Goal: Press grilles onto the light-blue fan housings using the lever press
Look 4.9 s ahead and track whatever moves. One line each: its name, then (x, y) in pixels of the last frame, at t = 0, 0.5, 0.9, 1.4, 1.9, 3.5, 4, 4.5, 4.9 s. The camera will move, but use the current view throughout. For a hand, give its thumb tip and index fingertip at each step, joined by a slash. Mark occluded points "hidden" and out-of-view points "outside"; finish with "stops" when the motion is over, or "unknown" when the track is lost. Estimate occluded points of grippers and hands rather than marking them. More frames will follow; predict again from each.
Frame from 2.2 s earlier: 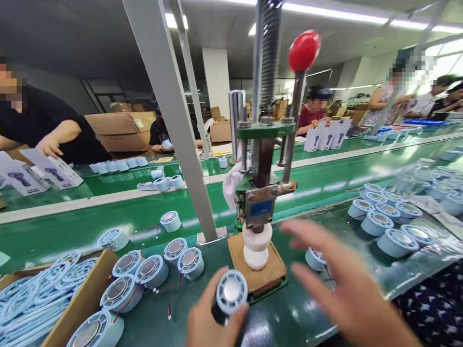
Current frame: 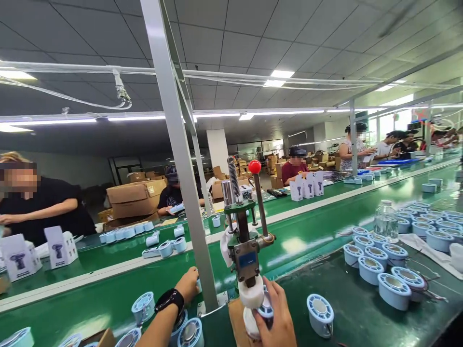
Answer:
light-blue fan housing: (265, 305) (314, 306) (312, 296) (311, 284) stops
light-blue fan housing: hidden (193, 309) outside outside outside outside outside outside outside
right hand: (261, 312)/(267, 279) (313, 311)/(305, 293) unknown

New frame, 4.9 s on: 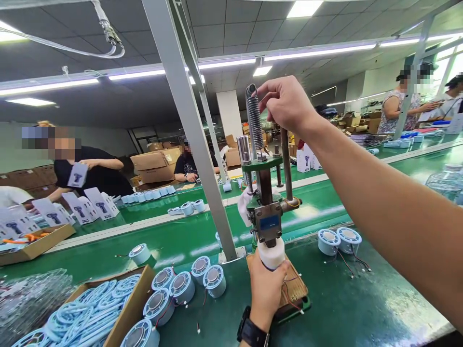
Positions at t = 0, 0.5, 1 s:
light-blue fan housing: (270, 295) (273, 272) (275, 280)
left hand: (287, 262)/(278, 249) (282, 273)/(263, 245) (248, 291)/(234, 258)

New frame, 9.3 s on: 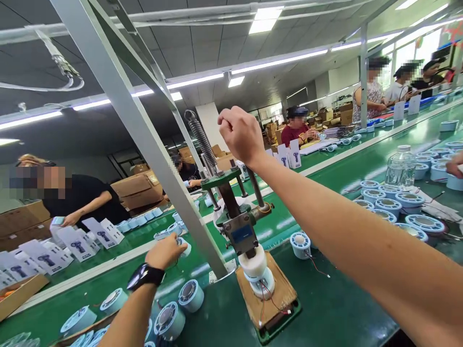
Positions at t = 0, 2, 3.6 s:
press lever with red knob: (251, 172) (251, 157) (251, 157)
light-blue fan housing: (183, 247) outside (237, 324)
light-blue round grille: hidden outside (237, 320)
left hand: (192, 239)/(186, 242) outside (247, 330)/(237, 305)
right hand: (225, 122)/(220, 128) outside (251, 274)/(234, 252)

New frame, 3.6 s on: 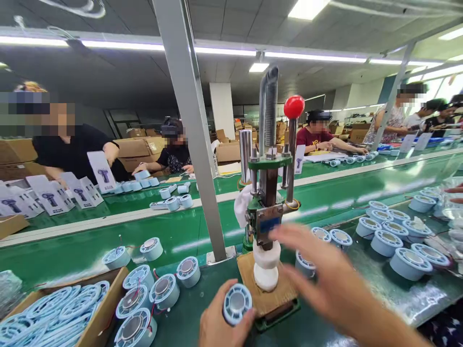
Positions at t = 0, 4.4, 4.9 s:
light-blue fan housing: (237, 305) (325, 274) (325, 274)
light-blue round grille: (237, 301) (327, 269) (327, 269)
left hand: (248, 312)/(238, 287) (227, 306)/(209, 305) (12, 336)/(18, 330)

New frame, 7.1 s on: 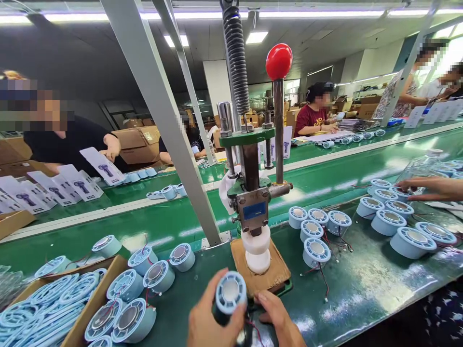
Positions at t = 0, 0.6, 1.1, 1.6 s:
press lever with red knob: (279, 111) (279, 111) (278, 120) hidden
light-blue fan housing: (231, 295) (257, 254) stops
light-blue round grille: (231, 291) (257, 249) (257, 250) hidden
left hand: (240, 289)/(228, 264) (266, 256)/(258, 236) (263, 261)/(244, 226) (267, 264)/(248, 229)
right hand: (265, 332)/(258, 300) (321, 254)/(327, 232) outside/(266, 1) unknown

